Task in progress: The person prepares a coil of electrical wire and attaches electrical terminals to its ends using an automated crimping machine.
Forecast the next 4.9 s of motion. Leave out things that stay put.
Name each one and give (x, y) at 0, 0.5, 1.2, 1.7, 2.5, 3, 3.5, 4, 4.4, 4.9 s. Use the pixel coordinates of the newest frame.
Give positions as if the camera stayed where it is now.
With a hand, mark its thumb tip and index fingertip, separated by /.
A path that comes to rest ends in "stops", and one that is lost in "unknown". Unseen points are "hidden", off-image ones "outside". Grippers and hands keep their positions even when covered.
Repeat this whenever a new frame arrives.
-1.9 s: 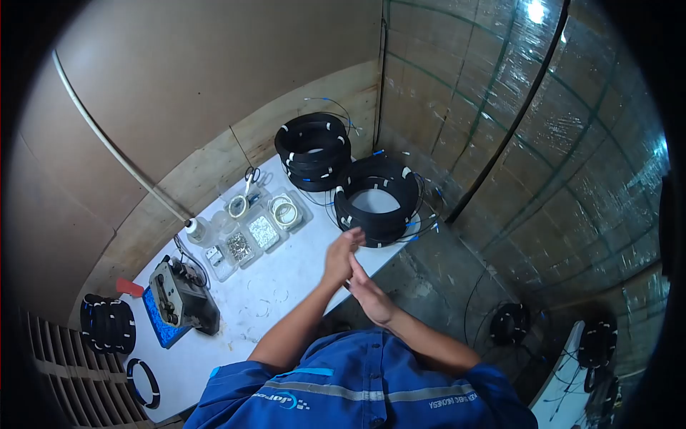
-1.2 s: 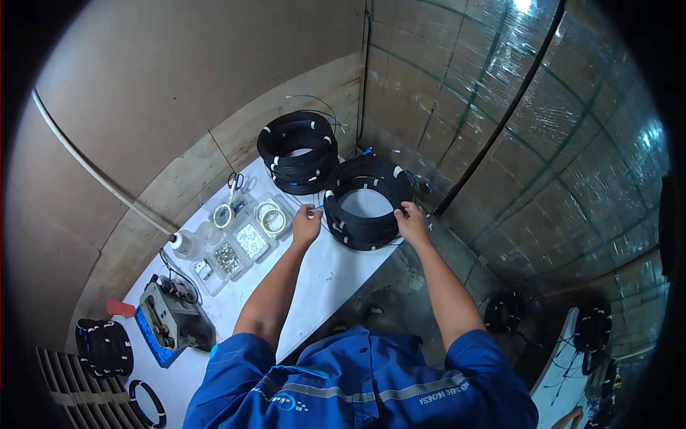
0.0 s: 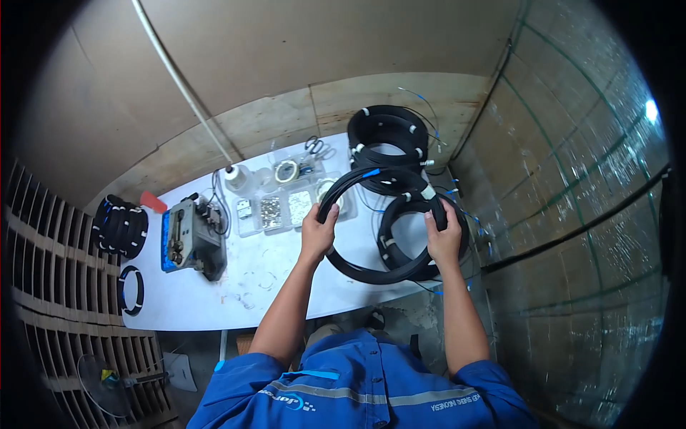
coil of black wire with white tape: (382, 225) (276, 235) (258, 281) (283, 279) (273, 284) (259, 297) (253, 299) stops
left hand: (336, 204)/(334, 210) (261, 228)/(255, 239) (243, 263)/(238, 271) (259, 258)/(261, 264) (253, 258)/(259, 258) (244, 275)/(247, 270) (241, 277)/(234, 263) (237, 273)/(238, 263) (237, 275)/(238, 263) (273, 327)/(268, 315)
right hand: (428, 214)/(439, 199) (335, 213)/(341, 191) (322, 283)/(328, 281) (329, 295)/(341, 289) (314, 291)/(323, 285) (303, 291)/(312, 285) (293, 289)/(309, 285) stops

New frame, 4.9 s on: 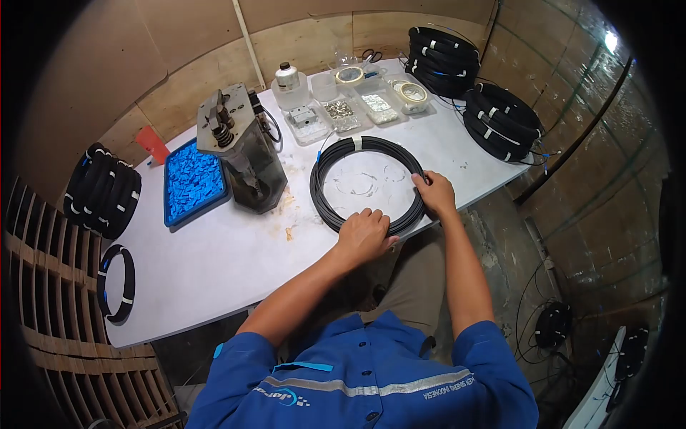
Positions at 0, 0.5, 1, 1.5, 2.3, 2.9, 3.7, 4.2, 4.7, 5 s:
coil of black wire with white tape: (369, 187) (360, 133) (364, 144) (363, 147) (378, 151) (380, 173) (371, 169) (380, 186) (389, 186) (391, 185)
left hand: (397, 243)/(383, 225) (329, 129)/(334, 151) (293, 166)/(316, 173) (306, 166)/(301, 157) (322, 157)/(321, 151) (341, 126)/(342, 138) (326, 176)/(325, 164) (320, 149)/(316, 146) (335, 195)/(329, 188) (324, 179)/(319, 177)
right hand: (413, 178)/(421, 180) (417, 185)/(414, 193) (415, 173)/(423, 165) (418, 168)/(426, 145) (432, 168)/(433, 152) (385, 213)/(384, 196) (419, 155)/(422, 144) (390, 146)/(376, 128) (395, 151)/(391, 137) (396, 145)/(392, 131)

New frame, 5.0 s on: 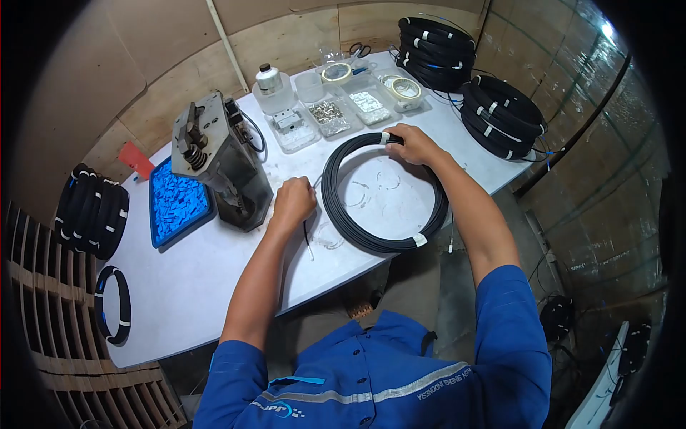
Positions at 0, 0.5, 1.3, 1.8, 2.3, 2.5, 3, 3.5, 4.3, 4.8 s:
coil of black wire with white tape: (385, 193) (391, 196) (388, 197) (389, 196) (389, 195) (388, 195) (383, 198) (375, 199) (362, 195) (362, 193)
left hand: (312, 190)/(307, 188) (297, 176)/(298, 173) (302, 174)/(297, 174) (301, 185)/(305, 178) (296, 198)/(296, 189) (281, 217)/(280, 210) (265, 228)/(261, 226) (251, 224)/(246, 220) (232, 216)/(230, 211) (234, 215)/(231, 210)
right hand: (388, 149)/(384, 133) (391, 154)/(388, 142) (388, 151)/(388, 142) (362, 150)/(370, 146) (310, 188)/(307, 182) (311, 189)/(310, 185) (289, 215)/(282, 209) (280, 208)/(273, 205) (263, 200)/(254, 196) (260, 203)/(256, 197)

